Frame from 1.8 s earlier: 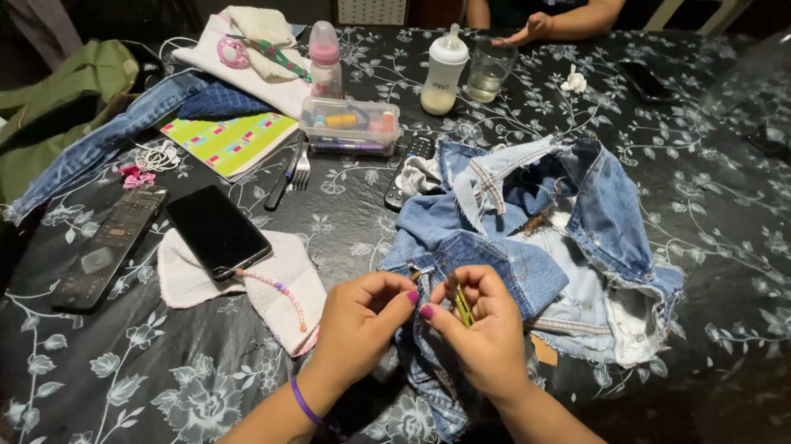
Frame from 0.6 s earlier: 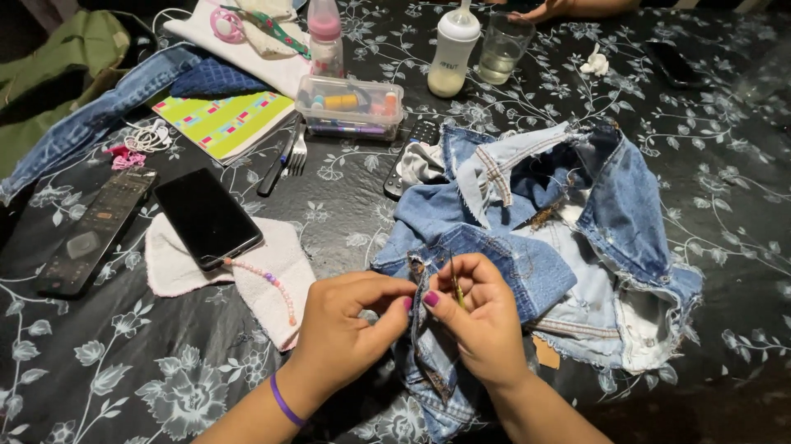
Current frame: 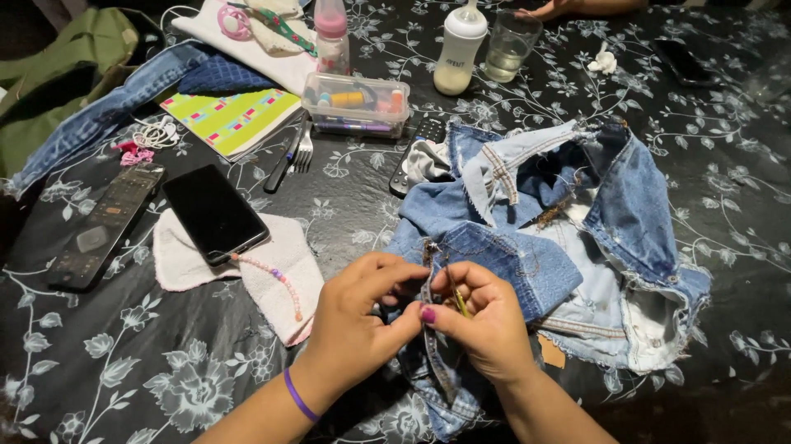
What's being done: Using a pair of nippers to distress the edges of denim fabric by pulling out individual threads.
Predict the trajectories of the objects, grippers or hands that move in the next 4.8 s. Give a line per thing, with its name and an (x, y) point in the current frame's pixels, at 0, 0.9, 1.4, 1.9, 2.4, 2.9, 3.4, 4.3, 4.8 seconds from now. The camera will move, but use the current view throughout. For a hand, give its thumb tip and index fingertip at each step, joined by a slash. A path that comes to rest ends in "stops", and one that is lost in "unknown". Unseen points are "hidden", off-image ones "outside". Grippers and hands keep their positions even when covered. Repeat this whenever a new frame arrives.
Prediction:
yellow thread nippers: (459, 300) (483, 340) (443, 356) (444, 356) (461, 340) (541, 277) (476, 277) (579, 243) (691, 231)
cut-up denim jeans: (544, 253) (541, 256) (539, 253) (540, 254) (543, 252) (547, 258) (557, 261) (552, 267) (530, 269)
left hand: (421, 303)/(427, 274) (405, 279)/(401, 258) (407, 284)/(401, 263) (409, 286)/(402, 263) (408, 288)/(401, 265) (402, 282)/(395, 256) (409, 285)/(404, 263) (405, 274)/(407, 280) (337, 228)/(343, 224)
right hand: (423, 310)/(435, 287) (473, 302)/(450, 335) (427, 328)/(415, 353) (432, 328)/(417, 352) (449, 304)/(435, 330) (544, 259)/(521, 262) (439, 274)/(439, 285) (560, 233)/(558, 242) (690, 205)/(694, 221)

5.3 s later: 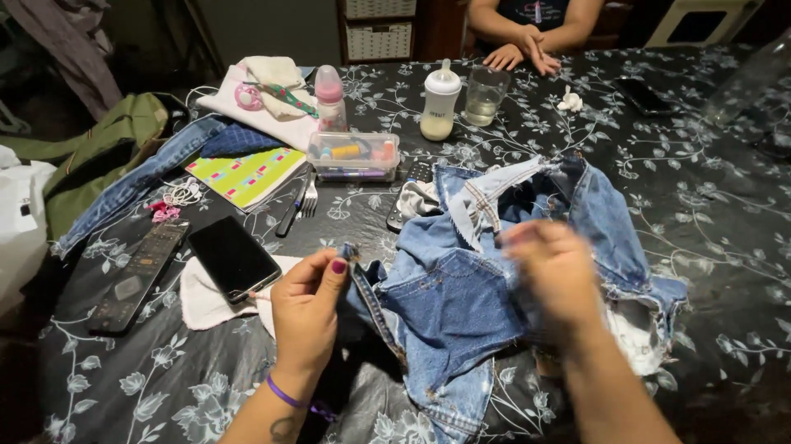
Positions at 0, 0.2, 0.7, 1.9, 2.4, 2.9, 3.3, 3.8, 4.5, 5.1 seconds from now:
yellow thread nippers: (562, 260) (524, 268) (424, 288) (429, 289) (423, 297) (421, 297) (421, 301) (421, 300) (426, 300) (434, 305)
cut-up denim jeans: (519, 282) (522, 278) (521, 270) (528, 266) (527, 258) (521, 255) (515, 253) (512, 252) (515, 257) (521, 261)
left hand: (341, 264)/(345, 257) (343, 266)/(341, 258) (389, 287)/(386, 284) (396, 297)/(396, 291) (392, 297)/(389, 290) (386, 293)/(385, 285) (393, 299)/(390, 287) (392, 298)/(388, 287) (390, 294)/(385, 284) (390, 301)/(406, 273)
right hand: (505, 248)/(504, 239) (382, 318)/(389, 297) (397, 290)/(395, 296) (405, 288)/(408, 296) (405, 291)/(405, 291) (401, 296)/(401, 293) (403, 293)/(403, 298) (398, 291)/(402, 293) (405, 298)/(401, 298) (415, 309)/(416, 312)

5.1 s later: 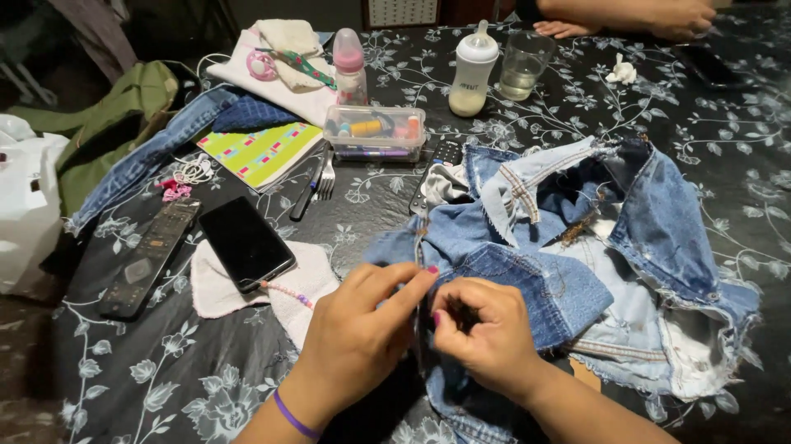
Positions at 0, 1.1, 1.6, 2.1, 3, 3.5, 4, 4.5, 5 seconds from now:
yellow thread nippers: (460, 311) (465, 287) (468, 283) (469, 286) (477, 321) (479, 317) (478, 303) (493, 354) (495, 364)
left hand: (410, 306)/(429, 276) (403, 289)/(393, 257) (386, 278)/(388, 279) (415, 303)/(418, 260) (435, 325)/(424, 312) (433, 322)/(424, 311) (418, 303)/(424, 306) (392, 316)/(401, 332) (392, 321)/(380, 348)
right hand: (438, 314)/(439, 318) (431, 300)/(437, 289) (439, 292)/(439, 289) (442, 309)/(443, 302) (432, 313)/(433, 314) (446, 304)/(441, 307) (432, 322)/(426, 306) (438, 334)/(441, 325) (436, 341)/(445, 340)

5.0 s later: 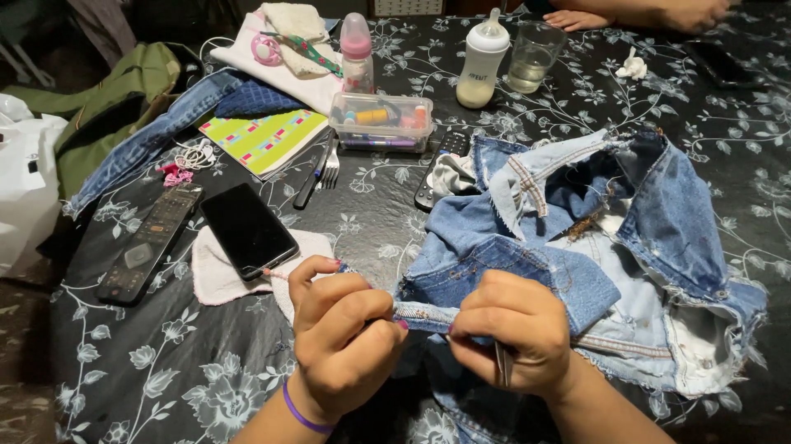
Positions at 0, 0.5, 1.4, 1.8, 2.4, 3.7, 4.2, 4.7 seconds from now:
yellow thread nippers: (503, 358) (497, 294) (508, 276) (506, 278) (489, 293) (534, 271) (470, 314) (451, 325)
cut-up denim jeans: (576, 264) (576, 266) (570, 270) (569, 270) (563, 270) (557, 271) stops
left hand: (400, 312)/(386, 339) (415, 288)/(405, 302) (413, 288)/(414, 281) (433, 317)/(424, 294) (407, 303)/(414, 291) (419, 318)/(430, 297) (400, 324)/(431, 271) (410, 328)/(434, 277)
right hand: (443, 334)/(452, 332) (452, 303)/(463, 308) (456, 302)/(465, 267) (461, 290)/(461, 284) (503, 256)/(467, 277) (496, 262)/(499, 266) (444, 295)/(440, 285) (445, 304)/(440, 298)

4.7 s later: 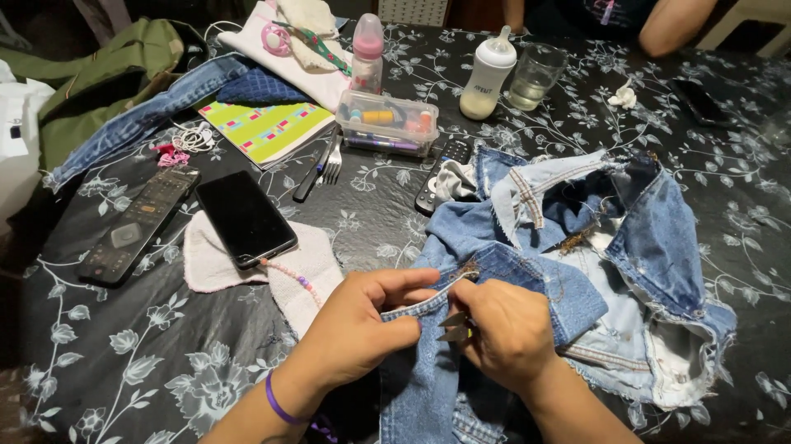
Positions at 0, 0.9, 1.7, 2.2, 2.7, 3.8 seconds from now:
left hand: (416, 326)/(441, 278) (418, 304)/(427, 269) (421, 307)/(431, 274) (420, 304)/(428, 271) (420, 304)/(429, 270) (414, 300)/(423, 255)
right hand: (456, 303)/(450, 297) (445, 323)/(447, 361) (454, 307)/(454, 345) (445, 324)/(456, 362) (445, 321)/(454, 358) (461, 287)/(458, 353)

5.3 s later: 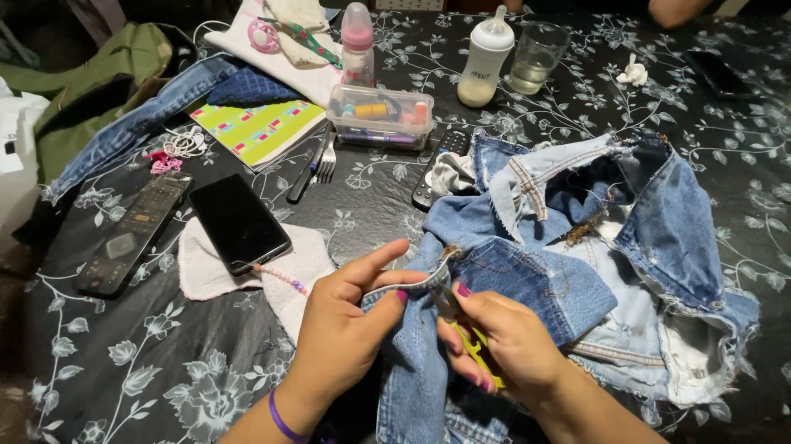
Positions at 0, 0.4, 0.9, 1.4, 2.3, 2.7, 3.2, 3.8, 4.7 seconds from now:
yellow thread nippers: (470, 338) (471, 336) (470, 336) (499, 315) (466, 338) (465, 336) (465, 336) (460, 340) (491, 328)
left hand: (401, 295)/(408, 244) (398, 297)/(408, 246) (403, 305)/(418, 254) (414, 306)/(407, 250) (417, 300)/(425, 294) (419, 301)/(428, 296) (420, 308)/(430, 304) (416, 301)/(422, 296) (426, 314)/(435, 311)
right hand: (457, 283)/(454, 351) (460, 281)/(454, 346) (463, 279)/(455, 347) (496, 260)/(485, 323) (453, 288)/(456, 354) (457, 286)/(453, 353) (451, 285)/(456, 343) (450, 287)/(452, 360) (482, 272)/(478, 335)

